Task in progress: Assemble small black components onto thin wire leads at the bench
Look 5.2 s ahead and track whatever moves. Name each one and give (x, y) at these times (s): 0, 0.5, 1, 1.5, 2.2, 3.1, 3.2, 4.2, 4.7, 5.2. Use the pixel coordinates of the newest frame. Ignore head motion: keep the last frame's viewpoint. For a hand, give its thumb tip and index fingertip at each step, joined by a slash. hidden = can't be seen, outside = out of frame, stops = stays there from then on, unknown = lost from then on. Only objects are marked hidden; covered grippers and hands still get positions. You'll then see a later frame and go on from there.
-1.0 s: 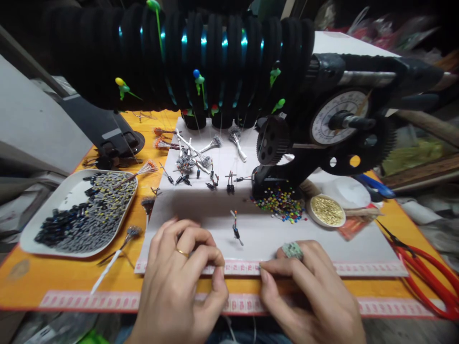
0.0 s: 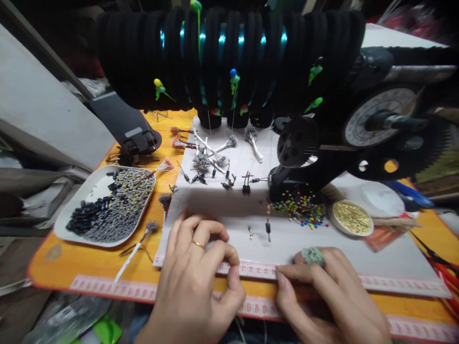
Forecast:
red-handled scissors: (443, 271) (443, 271) (443, 271) (443, 271) (443, 271) outside outside outside outside outside
thin lead with black component: (268, 227) (269, 227) (264, 245) (267, 281) (265, 257) (255, 253) (253, 256) (260, 266) (256, 263) (277, 250)
left hand: (226, 260)/(234, 268) (224, 260)/(233, 268) outside outside (318, 313)/(335, 326) (295, 293)/(301, 304) (291, 294)/(297, 302) (289, 319)/(296, 318) (288, 326)/(288, 303) unknown
right hand: (286, 274)/(284, 278) (285, 272)/(283, 278) (303, 308)/(299, 317) outside unknown

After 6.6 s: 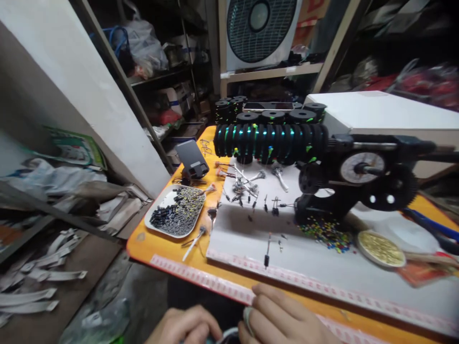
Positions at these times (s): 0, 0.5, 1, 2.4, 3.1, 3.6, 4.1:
thin lead with black component: (267, 260) (277, 252) (288, 244) (274, 249) (281, 242) (288, 244) (294, 246)

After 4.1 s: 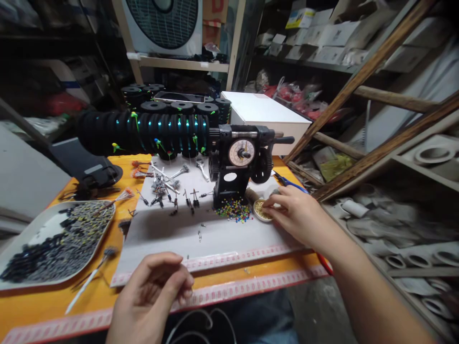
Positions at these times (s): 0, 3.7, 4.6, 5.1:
thin lead with black component: (200, 236) (183, 245) (187, 252) (191, 254)
left hand: (189, 265)/(179, 263) (190, 310)/(202, 313) (197, 326)/(184, 296) (197, 343)/(194, 306)

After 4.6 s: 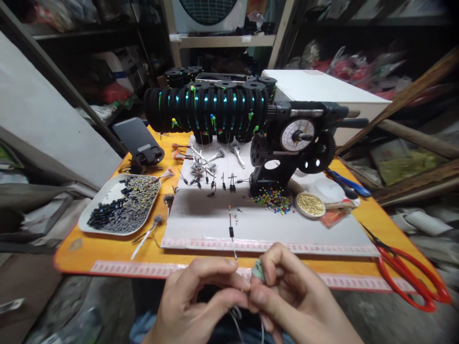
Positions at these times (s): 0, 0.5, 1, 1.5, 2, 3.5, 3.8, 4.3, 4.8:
thin lead with black component: (231, 231) (236, 233) (229, 227) (240, 225) (249, 235) (212, 222) (219, 222) (220, 225) (224, 229)
left hand: (242, 299)/(233, 270) (244, 314)/(249, 281) unknown
right hand: (250, 280)/(270, 288) (247, 277)/(265, 288) (253, 272)/(252, 283) (261, 276)/(264, 283) (280, 273)/(299, 293) (279, 259)/(273, 262) (265, 263)/(252, 263) (265, 264)/(268, 286) (289, 282)/(272, 297)

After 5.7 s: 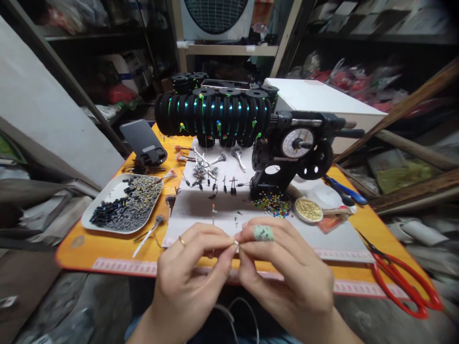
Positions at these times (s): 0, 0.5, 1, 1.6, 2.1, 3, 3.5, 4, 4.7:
thin lead with black component: (213, 226) (224, 228) (225, 228) (221, 234) (224, 230) (219, 231) (227, 222) (235, 214) (232, 219)
left hand: (228, 249)/(239, 251) (229, 253)/(235, 259) (229, 254)/(232, 260) (222, 258)/(230, 256) (228, 256)/(236, 257) (231, 260)/(236, 262) (211, 269)/(234, 259) (222, 242)/(229, 245) (222, 242)/(228, 246)
right hand: (249, 249)/(242, 260) (248, 255)/(238, 266) (246, 255)/(234, 254) (251, 252)/(243, 253) (248, 254)/(244, 264) (253, 257)/(240, 255) (246, 253)/(242, 259) (246, 244)/(240, 249) (248, 251)/(241, 248)

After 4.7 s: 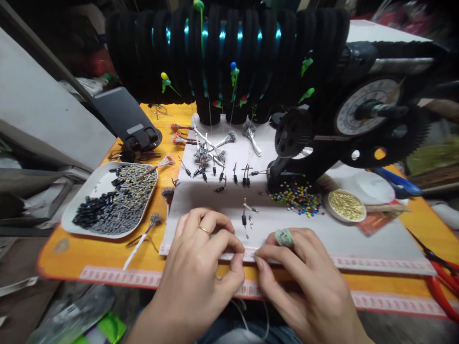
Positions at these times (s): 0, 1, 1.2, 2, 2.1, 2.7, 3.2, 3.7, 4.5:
thin lead with black component: (244, 219) (261, 225) (267, 228) (261, 221) (260, 223) (261, 220) (268, 225) (268, 228) (287, 264)
left hand: (232, 248)/(241, 255) (232, 248)/(242, 255) (233, 247)/(242, 255) (235, 250)/(243, 257) (235, 257)/(245, 265) (231, 252)/(239, 261) (233, 249)/(240, 258) (234, 248)/(241, 256) (303, 320)/(311, 302)
right hand: (265, 259)/(258, 258) (282, 260)/(274, 259) (287, 259)/(280, 258) (289, 264)/(283, 263) (293, 272)/(288, 273) (285, 261)/(280, 263) (286, 260)/(279, 259) (287, 261)/(280, 260) outside/(310, 343)

